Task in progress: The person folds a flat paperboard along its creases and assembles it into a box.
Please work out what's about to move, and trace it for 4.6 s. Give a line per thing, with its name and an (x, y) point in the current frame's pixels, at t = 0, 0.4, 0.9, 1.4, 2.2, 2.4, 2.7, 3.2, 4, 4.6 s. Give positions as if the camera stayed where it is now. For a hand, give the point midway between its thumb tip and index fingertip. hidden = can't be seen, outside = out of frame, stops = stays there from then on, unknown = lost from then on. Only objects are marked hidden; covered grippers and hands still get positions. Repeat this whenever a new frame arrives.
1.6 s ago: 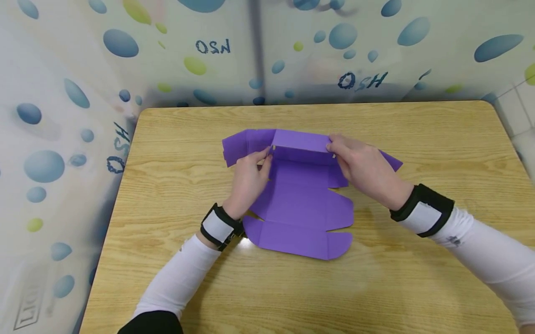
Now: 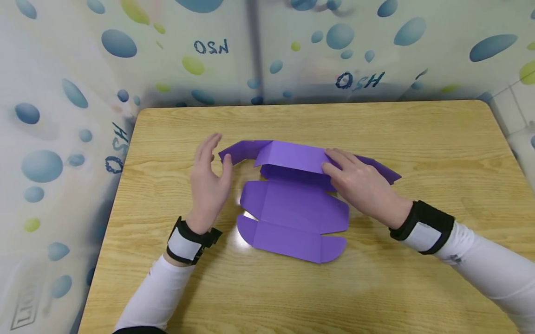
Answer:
left hand: (236, 147) (243, 157) (251, 159) (252, 159) (257, 155) (259, 153) (257, 164) (254, 163) (267, 177) (272, 170)

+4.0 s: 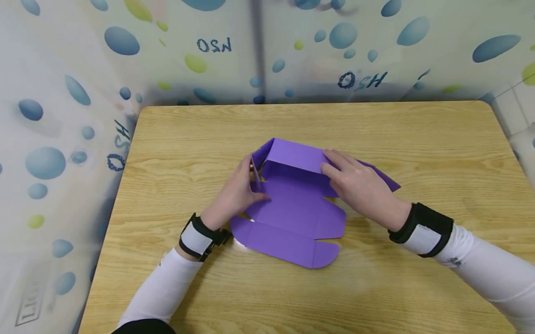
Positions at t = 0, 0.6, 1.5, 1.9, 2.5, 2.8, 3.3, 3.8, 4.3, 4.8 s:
left hand: (269, 176) (275, 169) (278, 174) (284, 166) (277, 159) (276, 160) (280, 158) (278, 157) (275, 154) (275, 152)
right hand: (335, 173) (335, 174) (334, 174) (334, 173) (334, 173) (335, 173) (333, 172) (334, 172) (335, 166) (343, 160)

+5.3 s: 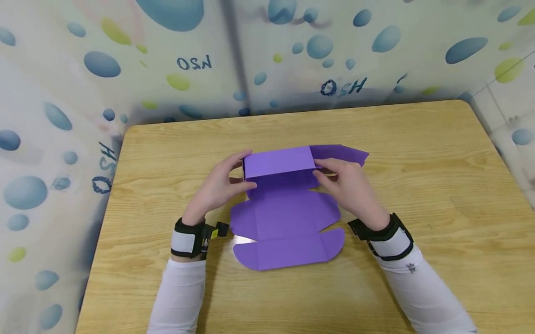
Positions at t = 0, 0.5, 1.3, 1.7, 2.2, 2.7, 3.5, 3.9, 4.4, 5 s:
right hand: (322, 168) (325, 167) (322, 174) (323, 170) (360, 151) (357, 165) (343, 168) (336, 171) (323, 178) (328, 179)

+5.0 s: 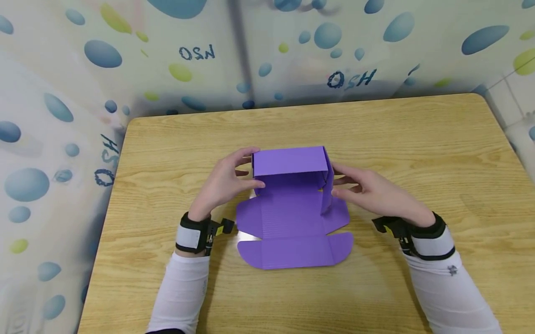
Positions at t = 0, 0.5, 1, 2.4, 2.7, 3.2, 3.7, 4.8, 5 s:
purple paperboard box: (293, 203) (292, 203) (294, 202) (297, 204) (297, 204) (298, 204) (296, 197) (288, 179) (288, 179)
left hand: (268, 167) (268, 167) (269, 167) (274, 171) (275, 170) (274, 169) (268, 163) (257, 161) (260, 166)
right hand: (334, 175) (329, 174) (318, 173) (331, 159) (334, 161) (331, 158) (323, 157) (345, 164) (343, 154)

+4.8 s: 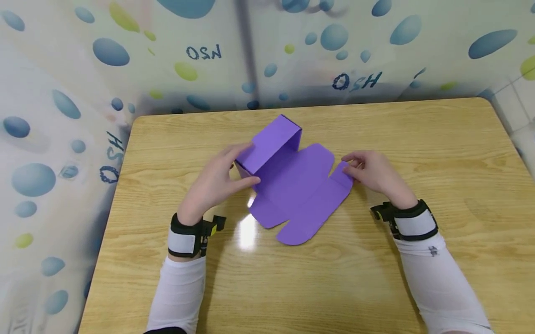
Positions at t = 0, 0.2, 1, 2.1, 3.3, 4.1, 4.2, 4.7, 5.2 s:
purple paperboard box: (293, 180) (292, 179) (297, 181) (298, 174) (305, 176) (302, 175) (302, 173) (297, 158) (297, 159)
left hand: (262, 161) (265, 166) (271, 139) (260, 141) (257, 153) (258, 158) (256, 154) (249, 146) (251, 145)
right hand: (349, 166) (348, 155) (355, 196) (360, 182) (364, 166) (358, 164) (359, 160) (364, 143) (363, 143)

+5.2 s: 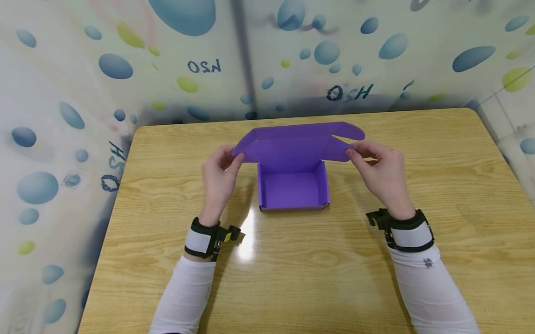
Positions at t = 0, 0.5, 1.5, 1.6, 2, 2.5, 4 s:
left hand: (249, 152) (250, 153) (261, 155) (260, 153) (259, 153) (262, 156) (266, 159)
right hand: (356, 150) (352, 151) (334, 160) (335, 159) (337, 156) (335, 159) (336, 167)

